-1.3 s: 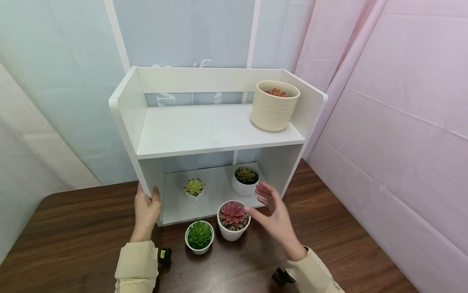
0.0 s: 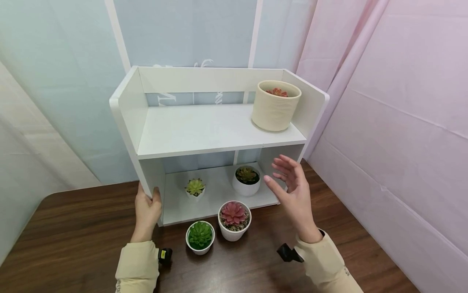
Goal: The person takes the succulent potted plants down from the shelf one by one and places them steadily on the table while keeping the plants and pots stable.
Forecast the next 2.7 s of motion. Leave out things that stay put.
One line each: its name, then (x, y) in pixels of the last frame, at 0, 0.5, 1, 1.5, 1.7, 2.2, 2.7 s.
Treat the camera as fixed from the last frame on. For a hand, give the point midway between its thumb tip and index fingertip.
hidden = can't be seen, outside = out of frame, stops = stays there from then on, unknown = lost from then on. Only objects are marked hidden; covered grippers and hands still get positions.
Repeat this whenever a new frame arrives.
right hand: (277, 169) (283, 149) (287, 133) (290, 125) (290, 122) (291, 113) (286, 101)

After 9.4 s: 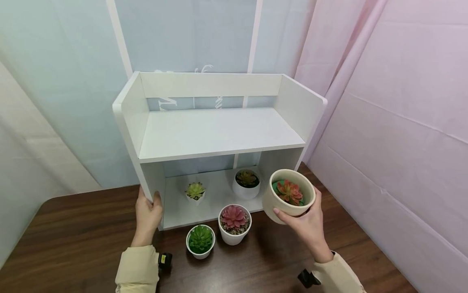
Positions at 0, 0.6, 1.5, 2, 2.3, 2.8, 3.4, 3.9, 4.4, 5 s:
cream pot with red-orange succulent: (288, 196) (288, 207) (286, 213) (286, 214) (286, 215) (286, 215) (285, 216) (285, 216) (285, 216) (282, 214)
right hand: (295, 199) (295, 209) (293, 216) (293, 217) (292, 218) (293, 218) (293, 219) (294, 219) (297, 217) (296, 203)

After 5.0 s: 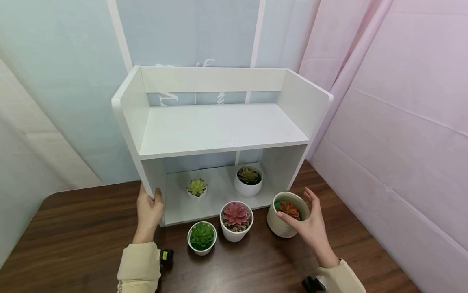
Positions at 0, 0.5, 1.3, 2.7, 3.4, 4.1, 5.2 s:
right hand: (298, 201) (279, 192) (241, 178) (204, 187) (201, 192) (201, 193) (199, 199)

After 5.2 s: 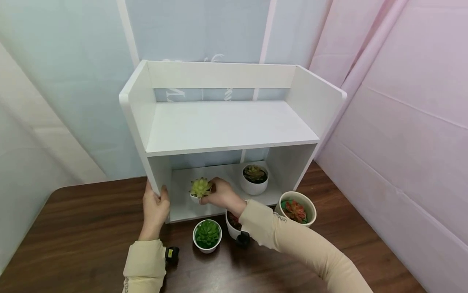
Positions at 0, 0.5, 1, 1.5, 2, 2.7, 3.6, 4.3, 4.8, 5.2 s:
small white pot with lime-green succulent: (200, 190) (204, 200) (208, 216) (206, 237) (205, 260) (206, 273) stops
right hand: (205, 197) (210, 205) (214, 221) (213, 244) (210, 266) (211, 280) (214, 279) (214, 280) (217, 279) (226, 276)

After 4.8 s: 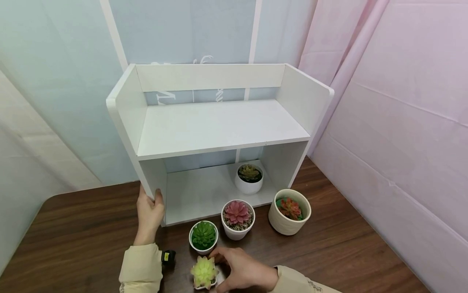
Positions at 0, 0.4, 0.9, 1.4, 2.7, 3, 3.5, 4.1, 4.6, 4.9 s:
right hand: (214, 280) (223, 276) (234, 249) (243, 226) (260, 180) (259, 179) (259, 180) (254, 180) stops

